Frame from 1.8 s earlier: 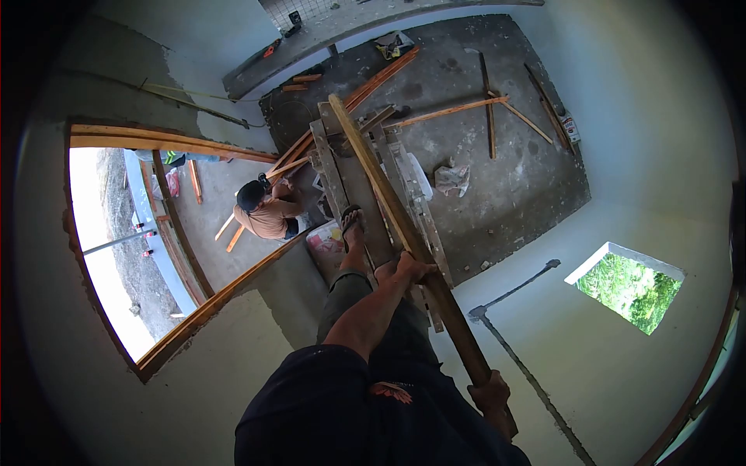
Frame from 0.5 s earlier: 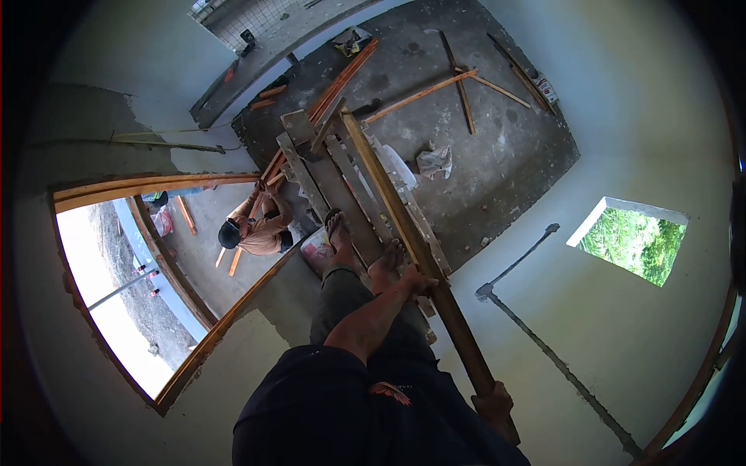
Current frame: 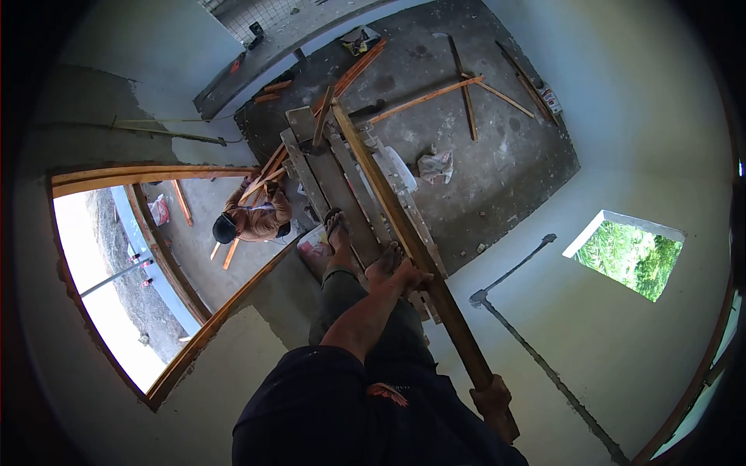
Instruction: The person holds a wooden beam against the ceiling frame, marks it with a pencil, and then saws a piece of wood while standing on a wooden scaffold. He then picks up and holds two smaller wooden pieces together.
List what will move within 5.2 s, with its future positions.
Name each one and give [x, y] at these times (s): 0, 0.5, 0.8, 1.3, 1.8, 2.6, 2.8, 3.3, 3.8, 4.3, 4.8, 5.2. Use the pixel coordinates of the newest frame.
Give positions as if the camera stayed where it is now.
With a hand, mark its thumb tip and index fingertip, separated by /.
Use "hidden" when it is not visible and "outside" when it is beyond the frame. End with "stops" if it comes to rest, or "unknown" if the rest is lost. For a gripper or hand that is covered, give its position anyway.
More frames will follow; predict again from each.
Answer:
long wooden beam: [415, 249] [414, 254] [411, 250] [404, 243] [398, 241] [391, 241] stops
left hand: [431, 275]/[421, 262] [406, 293]/[401, 278] [332, 249]/[323, 233] [317, 223]/[308, 208] [298, 210]/[291, 195] [313, 210]/[305, 192] [308, 212]/[302, 196] [311, 225]/[304, 215] [323, 254]/[319, 241] [327, 244]/[327, 225] [336, 234]/[336, 214] [344, 233]/[341, 225]
right hand: [475, 391]/[492, 380] [481, 387]/[494, 379] [482, 385]/[494, 377] [479, 390]/[492, 380] [469, 398]/[484, 385] [459, 403]/[477, 389] stops

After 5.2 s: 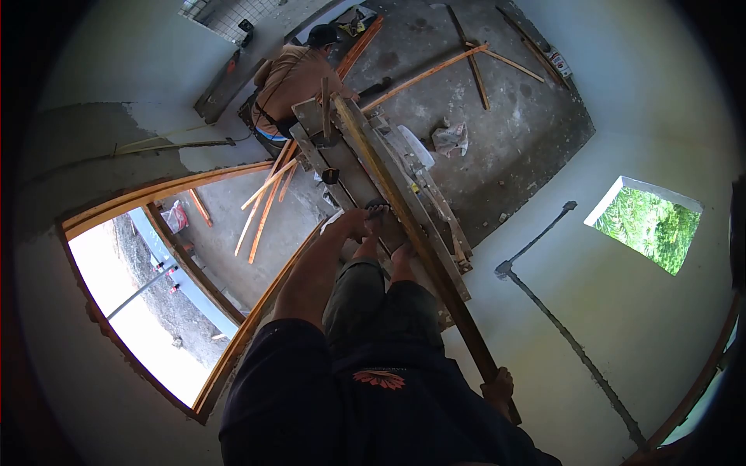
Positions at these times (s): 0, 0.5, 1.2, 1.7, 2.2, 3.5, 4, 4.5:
long wooden beam: [415, 236] [413, 235] [412, 231] [409, 231] [408, 219] [428, 241] [422, 236] [419, 241]
hand saw: [373, 91] [373, 91] [373, 91] [343, 127] [310, 172] [370, 286] [373, 295] [368, 296]
left hand: [368, 233]/[364, 223] [368, 215]/[363, 207] [337, 135]/[352, 148] [267, 117]/[283, 110] [314, 201]/[307, 185] [419, 300]/[405, 280] [410, 307]/[420, 283] [403, 306]/[410, 285]
right hand: [485, 386]/[501, 372] [482, 385]/[498, 373] [482, 388]/[497, 374] [477, 391]/[493, 378] [465, 351]/[479, 336] [448, 292]/[455, 290] [447, 277]/[446, 284] [440, 275]/[442, 283]

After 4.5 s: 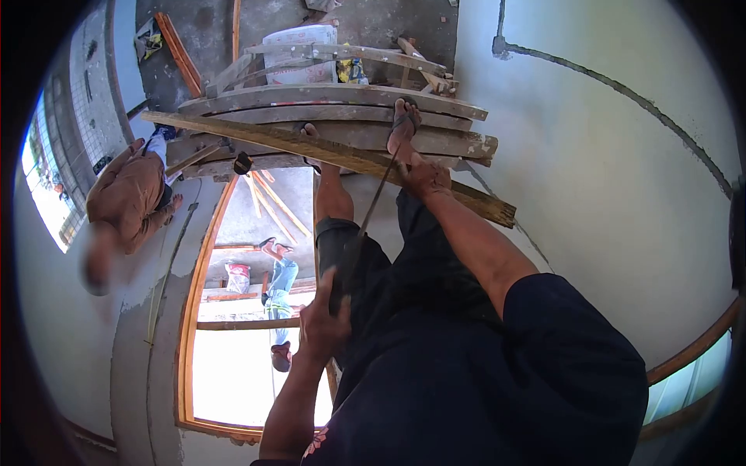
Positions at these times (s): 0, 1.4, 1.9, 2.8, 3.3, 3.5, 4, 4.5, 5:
long wooden beam: [336, 154] [336, 158] [335, 157] [330, 150] [333, 151] [320, 147] [319, 150] [331, 151] [328, 150]
hand saw: [354, 247] [374, 207] [377, 199] [379, 182] [386, 176] [344, 288] [342, 288] [359, 263] [344, 283]
left hand: [346, 298]/[331, 267] [371, 239]/[362, 218] [375, 229]/[363, 207] [377, 214]/[368, 193] [381, 213]/[372, 193] [349, 316]/[337, 292] [351, 312]/[340, 289] [351, 310]/[338, 288] [346, 325]/[334, 300]
right hand: [397, 164]/[413, 163] [414, 189]/[416, 172] [414, 187]/[416, 169] [408, 186]/[409, 163] stops

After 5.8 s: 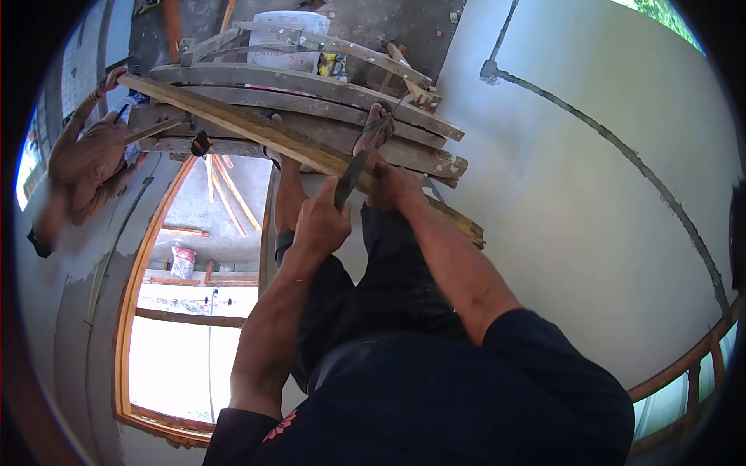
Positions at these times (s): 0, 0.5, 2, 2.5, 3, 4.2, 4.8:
long wooden beam: [297, 146] [304, 153] [308, 153] [310, 154] [304, 152] [306, 153] [307, 158]
hand saw: [351, 177] [360, 180] [367, 171] [364, 175] [360, 182] [303, 305] [327, 253]
left hand: [344, 207]/[337, 185] [349, 214]/[342, 190] [361, 197]/[355, 188] [361, 203]/[353, 191] [354, 204]/[348, 192] [288, 361]/[283, 332] [316, 290]/[311, 266]

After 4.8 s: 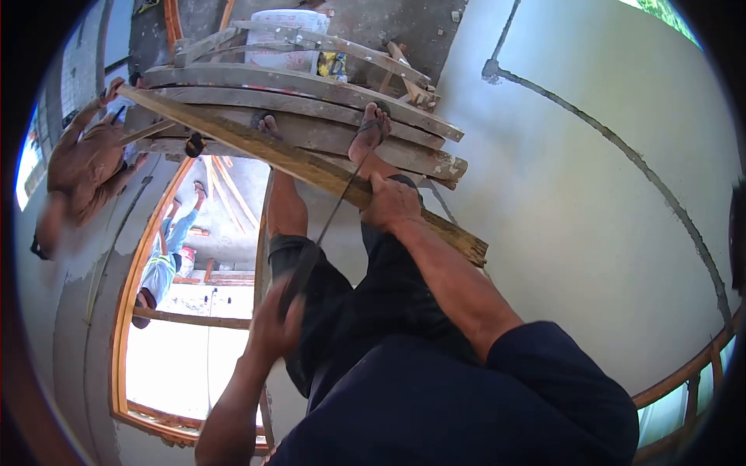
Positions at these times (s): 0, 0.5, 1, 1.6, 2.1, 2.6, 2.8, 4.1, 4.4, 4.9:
long wooden beam: [294, 161] [297, 165] [302, 167] [296, 161] [295, 157] [287, 147] [288, 148] [146, 109] stops
hand saw: [309, 262] [320, 233] [341, 197] [341, 198] [319, 238] [291, 312] [318, 240] [261, 281] [148, 331] [122, 334]
short wooden offcut: hidden hidden hidden hidden hidden hidden hidden [486, 165] [478, 179] [363, 165]
left hand: [297, 301]/[292, 275] [308, 269]/[306, 251] [327, 227]/[323, 214] [326, 232]/[322, 216] [314, 274]/[310, 259] [284, 355]/[277, 327] [313, 273]/[307, 251] [259, 334]/[248, 304] [167, 357]/[177, 357] [122, 340]/[131, 345]
right hand: [372, 208]/[376, 187] [374, 204]/[375, 187] [381, 203]/[381, 188] [379, 200]/[381, 186] [377, 199]/[380, 180] [378, 196]/[383, 181] [374, 194]/[384, 173] [441, 150]/[463, 113] [437, 182]/[459, 139] [304, 172]/[325, 88]

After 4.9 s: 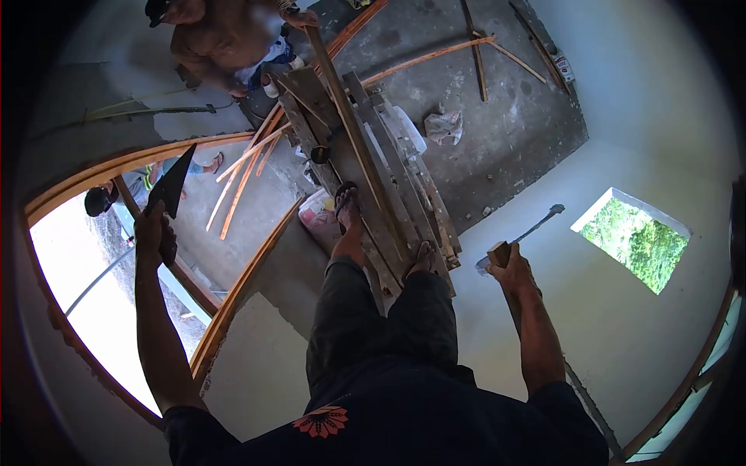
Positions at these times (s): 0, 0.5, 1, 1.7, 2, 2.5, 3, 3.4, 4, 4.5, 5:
hand saw: [168, 196] [176, 136] [169, 122] hidden hidden hidden hidden hidden hidden hidden hidden
short wooden offcut: [508, 280] [495, 255] [404, 125] [303, 129] [285, 158] [283, 151] [283, 146] [284, 146] [304, 134] [326, 119] [375, 99]
wooden-handled hammer: [303, 103] [303, 103] [303, 103] [303, 103] [303, 103] [290, 122] [280, 118] [280, 118] [280, 118] [280, 118] [295, 125]
left hand: [161, 198]/[164, 214] [157, 138]/[160, 143] [161, 132]/[148, 131] [329, 151]/[318, 152] [298, 156]/[300, 165] [292, 149]/[297, 158] [287, 144]/[297, 153] [287, 144]/[297, 151] [305, 150]/[298, 146] [313, 122]/[318, 113] [293, 126]/[293, 121]
right hand: [489, 267]/[510, 248] [471, 235]/[493, 199] [387, 139]/[396, 98] [286, 106]/[299, 102] [321, 127]/[327, 114] [323, 136]/[323, 127] [321, 113]/[319, 112] [313, 112]/[313, 110] [318, 111]/[325, 112] [334, 124]/[335, 114] [377, 104]/[383, 104]

